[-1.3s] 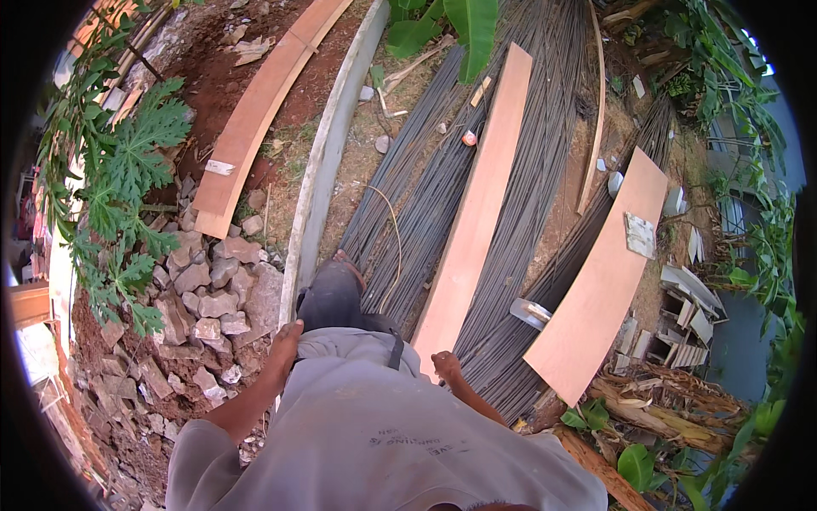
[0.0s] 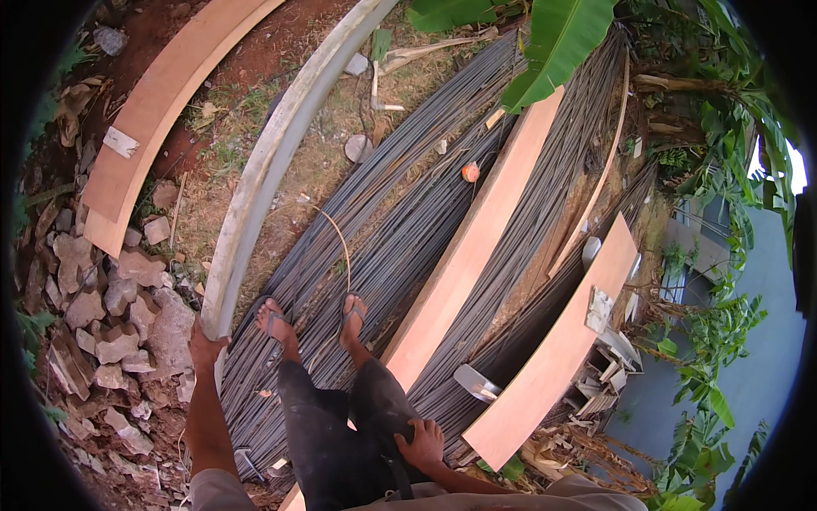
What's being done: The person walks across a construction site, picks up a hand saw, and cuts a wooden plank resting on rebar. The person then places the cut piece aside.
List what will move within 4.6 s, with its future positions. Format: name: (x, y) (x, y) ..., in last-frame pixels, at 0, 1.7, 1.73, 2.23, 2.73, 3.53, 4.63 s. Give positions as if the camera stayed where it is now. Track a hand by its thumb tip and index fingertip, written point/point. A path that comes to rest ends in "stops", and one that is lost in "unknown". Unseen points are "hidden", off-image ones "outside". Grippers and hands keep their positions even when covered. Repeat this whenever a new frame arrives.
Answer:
long grey cement-stained formwork board: (243, 236) (282, 284) (281, 283) (300, 264) (332, 281) (429, 353) (423, 390)
left hand: (226, 342)/(194, 312) (271, 464)/(244, 440) (273, 467)/(246, 445) (291, 501)/(268, 479) outside/(282, 504) outside (358, 481)/(344, 461)
right hand: (396, 436)/(411, 422) (300, 329)/(250, 297) (295, 322)/(238, 297) (285, 342)/(276, 340) (316, 420)/(304, 420) (426, 480)/(409, 476) (464, 389)/(447, 382)

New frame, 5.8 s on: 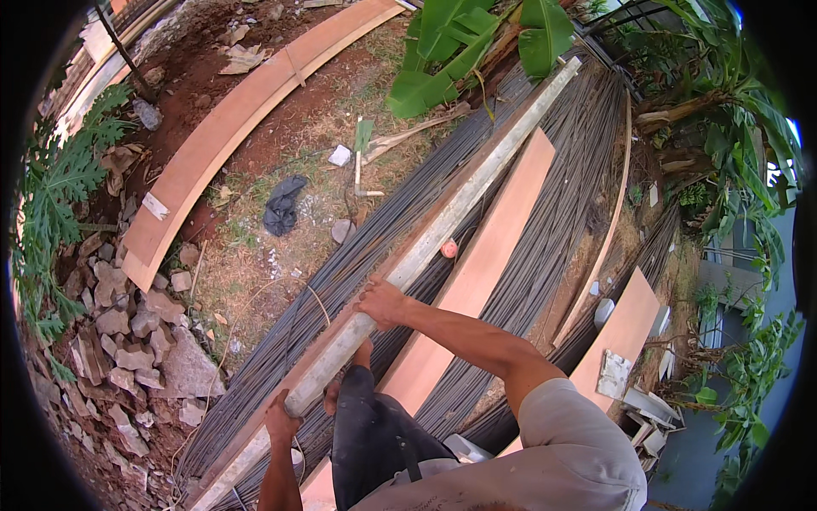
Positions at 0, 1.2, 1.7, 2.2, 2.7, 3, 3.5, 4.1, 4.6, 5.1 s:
long grey cement-stained formwork board: (383, 291) (359, 236) (361, 227) (353, 250) (335, 248) (318, 262) (316, 273) (326, 255) (326, 252) (318, 254)
left hand: (302, 421)/(286, 391) (293, 338)/(279, 304) (303, 312)/(285, 285) (312, 319)/(300, 298) (291, 311)/(280, 283) (289, 300)/(276, 283) (304, 297)/(287, 280) (292, 305)/(276, 281) (287, 305)/(276, 285) (271, 308)/(263, 285)
right hand: (383, 321)/(364, 311) (353, 260)/(343, 249) (340, 244)/(331, 231) (474, 368)/(479, 358) (476, 368)/(482, 362) (506, 361)/(509, 355) (506, 356)/(513, 339) (507, 359)/(515, 344) stops

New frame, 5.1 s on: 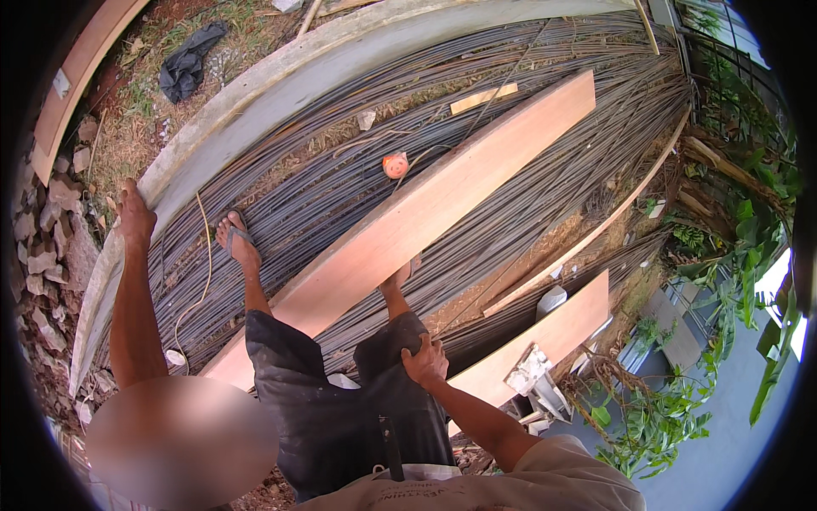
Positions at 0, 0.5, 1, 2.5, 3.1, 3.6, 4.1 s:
long grey cement-stained formwork board: (211, 134) (209, 136) (196, 175) (176, 183) (195, 161) (204, 148) (218, 132)
left hand: (138, 210)/(131, 180) (139, 208)/(134, 184) (153, 191)/(139, 168) (167, 201)/(151, 181) (160, 207)/(147, 183) (153, 210)/(142, 182) (147, 214)/(138, 184)
right hand: (405, 352)/(424, 335) (403, 354)/(422, 338) (413, 345)/(432, 327) (423, 325)/(441, 307) (418, 335)/(436, 317) (414, 339)/(432, 322) (412, 340)/(430, 323)

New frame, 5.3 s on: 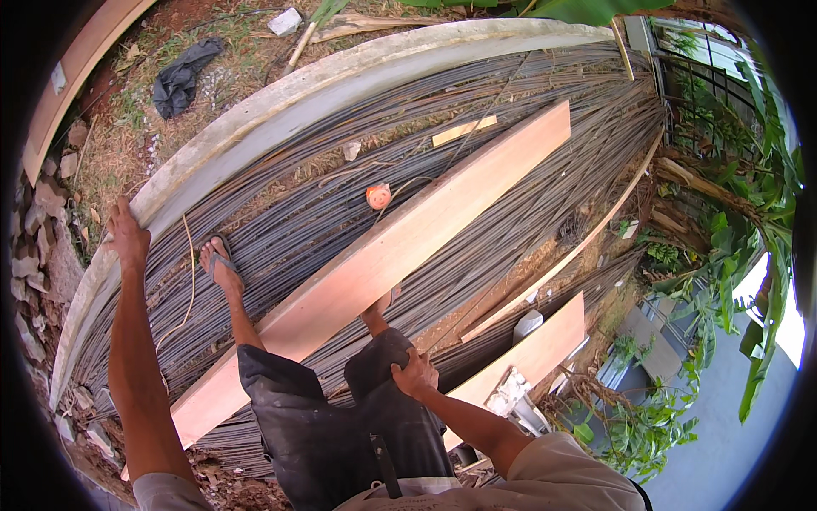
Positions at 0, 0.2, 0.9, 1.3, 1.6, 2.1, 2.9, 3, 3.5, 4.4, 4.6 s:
long grey cement-stained formwork board: (217, 147) (218, 149) (190, 170) (160, 208) (160, 235) (151, 239) (182, 190) (186, 211) (189, 184) (201, 391) (201, 391)
left hand: (131, 231)/(126, 202) (131, 233)/(125, 201) (138, 221)/(129, 192) (166, 214)/(152, 184) (178, 235)/(175, 205) (186, 238)/(184, 210) (151, 238)/(149, 205) (157, 255)/(154, 226) (149, 222)/(141, 189) (147, 172)/(142, 144) (202, 182)/(203, 166)
right hand: (394, 367)/(412, 351) (394, 368)/(411, 352) (400, 363)/(417, 346) (406, 352)/(421, 332) (311, 272)/(316, 224) (250, 184)/(221, 166) (219, 185)/(208, 164) (228, 201)/(214, 181) (213, 162)/(203, 145) (359, 429)/(361, 426) (317, 438)/(312, 437)

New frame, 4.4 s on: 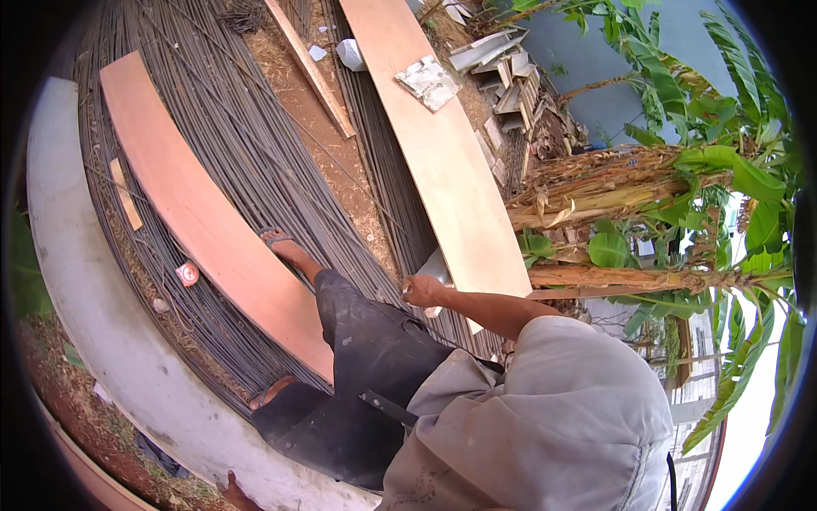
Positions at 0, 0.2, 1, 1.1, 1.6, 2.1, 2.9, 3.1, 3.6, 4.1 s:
left hand: (225, 470)/(213, 475) (209, 440)/(200, 439) (260, 239)/(253, 247) (245, 203)/(239, 214) outside outside outside outside outside (469, 26)/(467, 26)
right hand: (405, 301)/(406, 294) (413, 339)/(415, 340) (438, 185)/(435, 190) (442, 163)/(437, 169) (414, 136)/(411, 146) (401, 90)/(397, 94) (394, 22)/(389, 28) (405, 30)/(400, 36) (461, 65)/(457, 67) (487, 90)/(483, 91)

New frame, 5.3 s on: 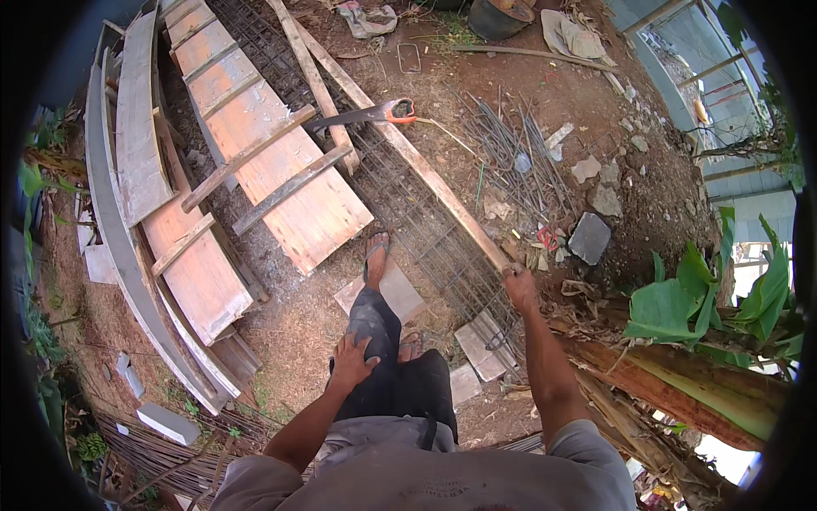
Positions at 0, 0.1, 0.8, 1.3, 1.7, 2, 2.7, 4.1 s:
hand saw with orange handle: (366, 115) (366, 115) (366, 115) (443, 168) (432, 397) (315, 488) (263, 464) outside
left hand: (377, 361)/(368, 337) (384, 345)/(373, 322) (367, 281)/(361, 272) (353, 283)/(351, 269) (332, 288)/(341, 274) (387, 332)/(390, 316) (468, 450)/(467, 443) (397, 506)/(395, 499)
right hand: (503, 271)/(502, 274) (492, 245)/(492, 249) (395, 134)/(410, 125) (440, 203)/(453, 206) (381, 437)/(395, 436) (279, 483)/(280, 486) (257, 459)/(248, 451) outside

